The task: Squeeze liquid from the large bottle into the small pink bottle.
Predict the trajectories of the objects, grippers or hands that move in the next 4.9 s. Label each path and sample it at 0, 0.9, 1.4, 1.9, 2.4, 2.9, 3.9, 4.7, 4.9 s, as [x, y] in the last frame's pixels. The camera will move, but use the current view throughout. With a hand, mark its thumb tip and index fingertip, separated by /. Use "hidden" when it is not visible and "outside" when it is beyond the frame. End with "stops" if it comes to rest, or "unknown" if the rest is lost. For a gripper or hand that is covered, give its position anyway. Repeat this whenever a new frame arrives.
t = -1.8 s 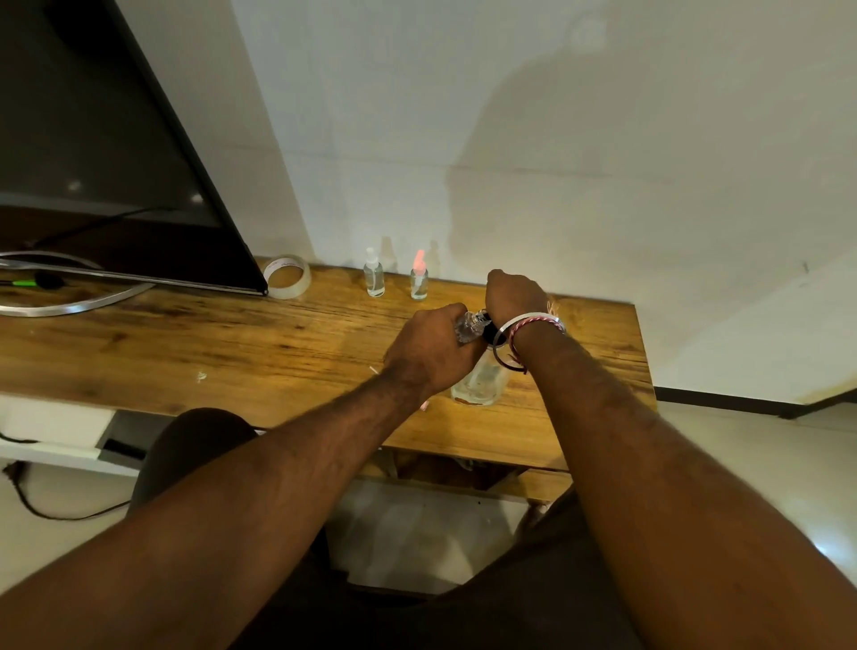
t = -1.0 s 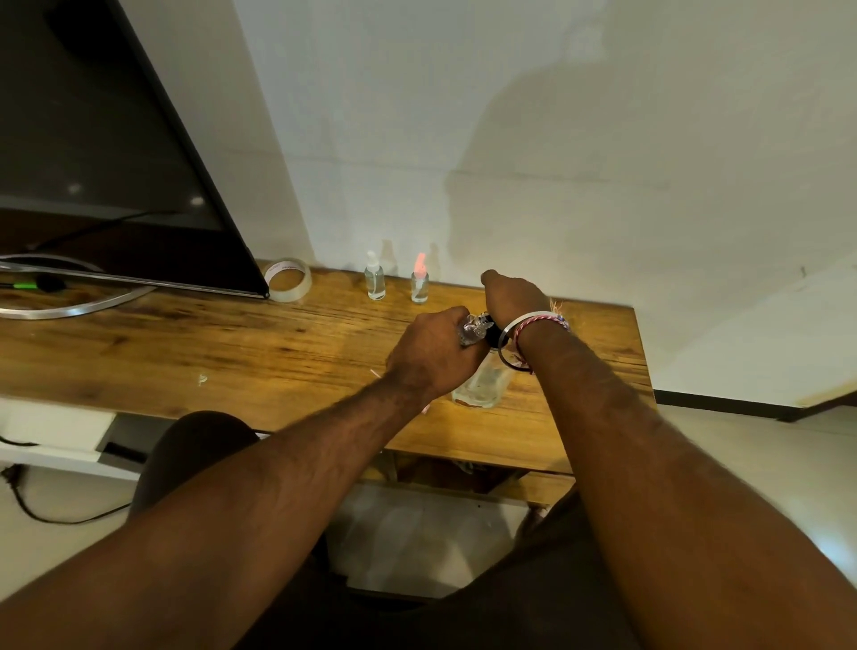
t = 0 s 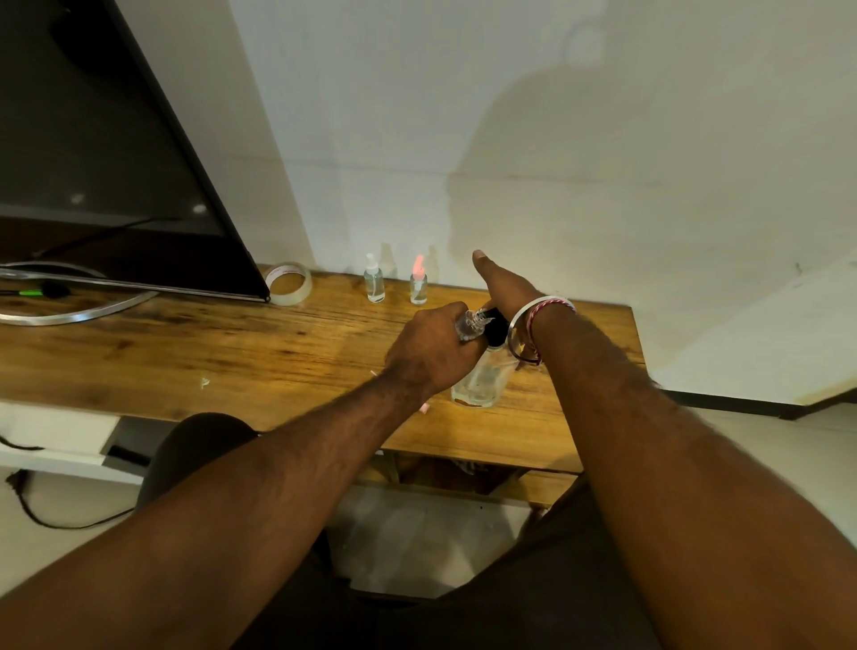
right hand: [471, 245]/[472, 293] [477, 258]/[473, 300] [469, 254]/[476, 291] [482, 264]/[483, 303] [474, 251]/[476, 290] [482, 263]/[483, 299] [474, 251]/[478, 288] [488, 261]/[489, 307] [475, 256]/[481, 293]

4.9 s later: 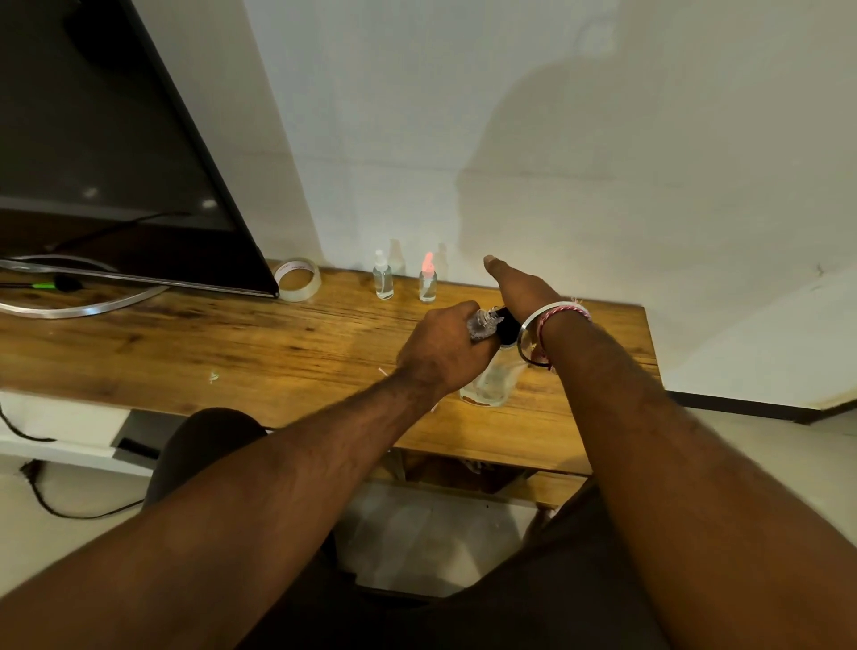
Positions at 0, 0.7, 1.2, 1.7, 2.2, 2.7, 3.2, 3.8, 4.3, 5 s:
right hand: [486, 254]/[492, 291] [506, 286]/[502, 290] [477, 253]/[485, 298] [487, 267]/[489, 306] [484, 249]/[486, 297] [487, 258]/[487, 301] [504, 269]/[499, 305] [484, 242]/[483, 295] [498, 263]/[489, 283] [480, 255]/[484, 291]

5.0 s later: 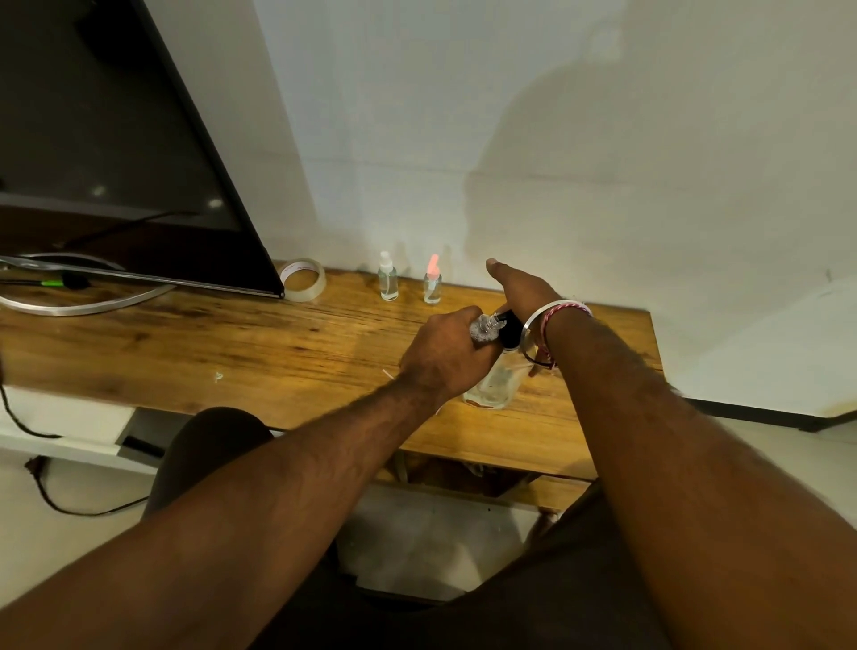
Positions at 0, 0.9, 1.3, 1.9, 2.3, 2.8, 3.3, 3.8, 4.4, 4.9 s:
right hand: [486, 258]/[489, 294] [493, 258]/[491, 295] [489, 258]/[491, 308] [509, 277]/[499, 293] [503, 265]/[496, 301] [492, 263]/[491, 299] [510, 277]/[503, 287] [502, 263]/[497, 305] [500, 268]/[502, 295] [507, 272]/[500, 289]

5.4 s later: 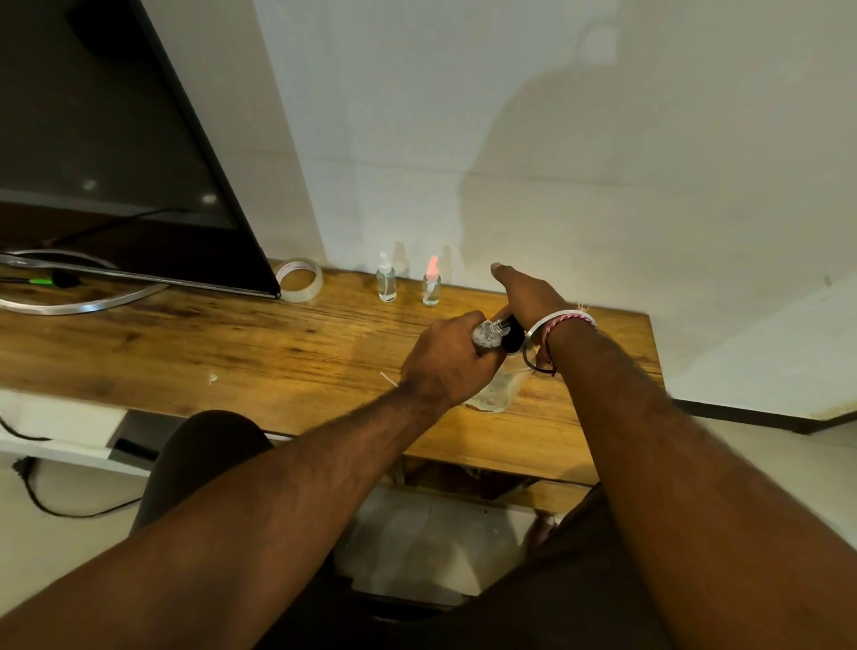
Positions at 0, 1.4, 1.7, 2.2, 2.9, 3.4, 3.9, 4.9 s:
right hand: [493, 261]/[485, 312] [498, 261]/[488, 315] [500, 266]/[491, 308] [511, 273]/[502, 311] [497, 261]/[492, 300] [503, 277]/[497, 296] [495, 268]/[488, 310] [510, 284]/[502, 300]

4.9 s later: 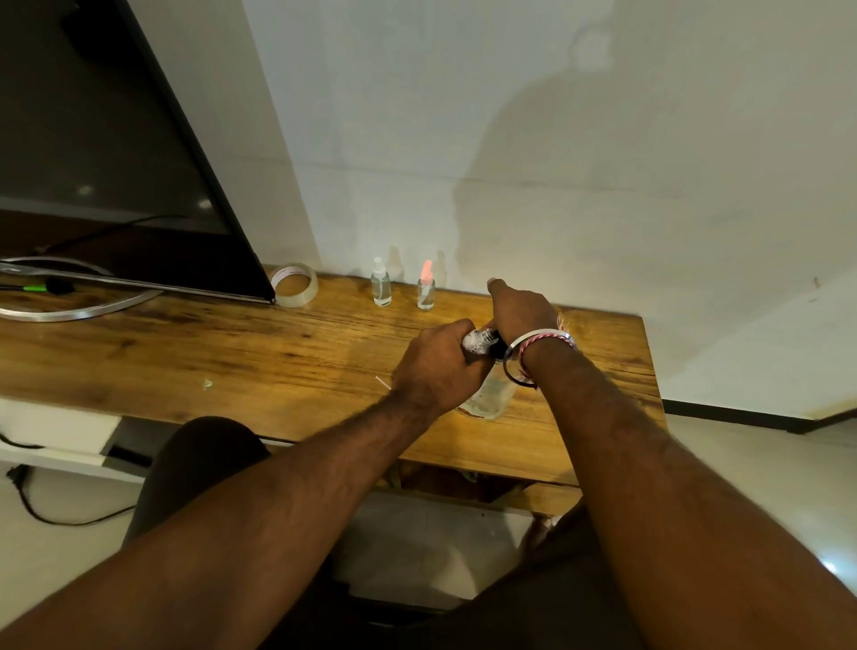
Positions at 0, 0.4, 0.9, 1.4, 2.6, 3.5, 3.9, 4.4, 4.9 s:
small clear bottle: [475, 344] [478, 342] [477, 343] [476, 345] [475, 344] [477, 345] [474, 345] [457, 373] [423, 432]
left hand: [491, 346]/[478, 351] [495, 341]/[480, 350] [493, 345]/[479, 350] [491, 348]/[479, 353] [491, 347]/[478, 353] [492, 348]/[479, 355] [489, 353]/[480, 355] [473, 379]/[466, 387] [441, 437]/[435, 444]
right hand: [503, 287]/[496, 303] [485, 268]/[480, 311] [498, 275]/[491, 297] [498, 274]/[487, 316] [494, 272]/[485, 315] [497, 274]/[491, 315] [493, 263]/[479, 315] [548, 289]/[521, 332] [477, 434]/[482, 434]

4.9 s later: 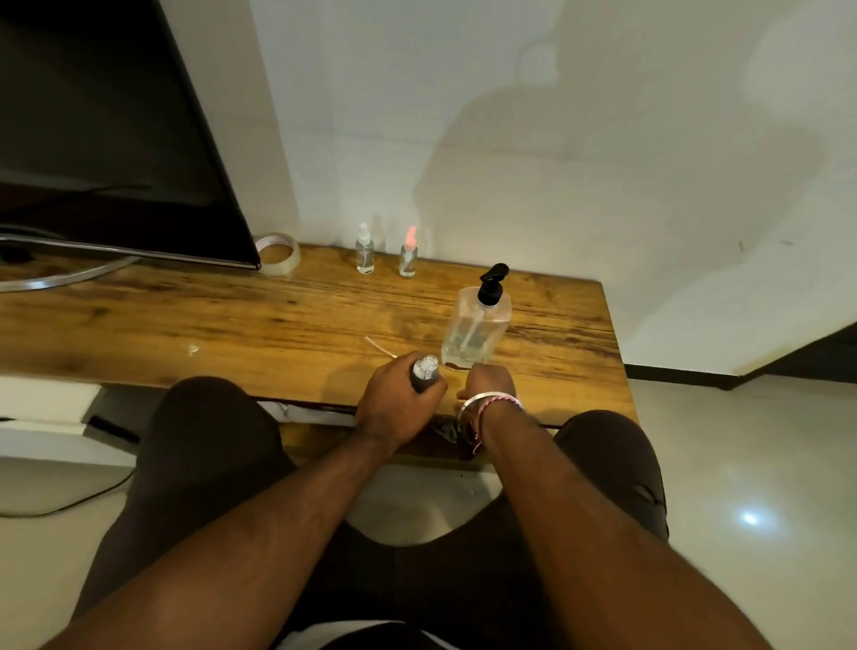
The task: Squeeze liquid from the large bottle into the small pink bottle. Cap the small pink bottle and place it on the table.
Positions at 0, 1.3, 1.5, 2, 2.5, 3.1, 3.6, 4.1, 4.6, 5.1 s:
small clear bottle: [423, 374] [377, 371] [379, 372] [375, 366] [386, 366] [388, 362] [390, 361] [394, 364] stops
pink spray cap with tube: [384, 350] hidden hidden [402, 339] [404, 332] [421, 303] [423, 303] [407, 327] [401, 343] [403, 348]
left hand: [440, 378]/[435, 383] [392, 372]/[383, 373] [394, 373]/[384, 372] [389, 366]/[381, 363] [403, 362]/[392, 357] [413, 352]/[400, 362] [415, 351]/[402, 360] [418, 357]/[407, 350] stops
right hand: [468, 380]/[472, 382] [415, 344]/[438, 330] [413, 340]/[416, 337] [398, 342]/[394, 334] [397, 342]/[401, 327] [413, 308]/[419, 297] [413, 309]/[418, 299] [400, 332]/[403, 321] [400, 349]/[399, 332] [397, 355]/[398, 337]

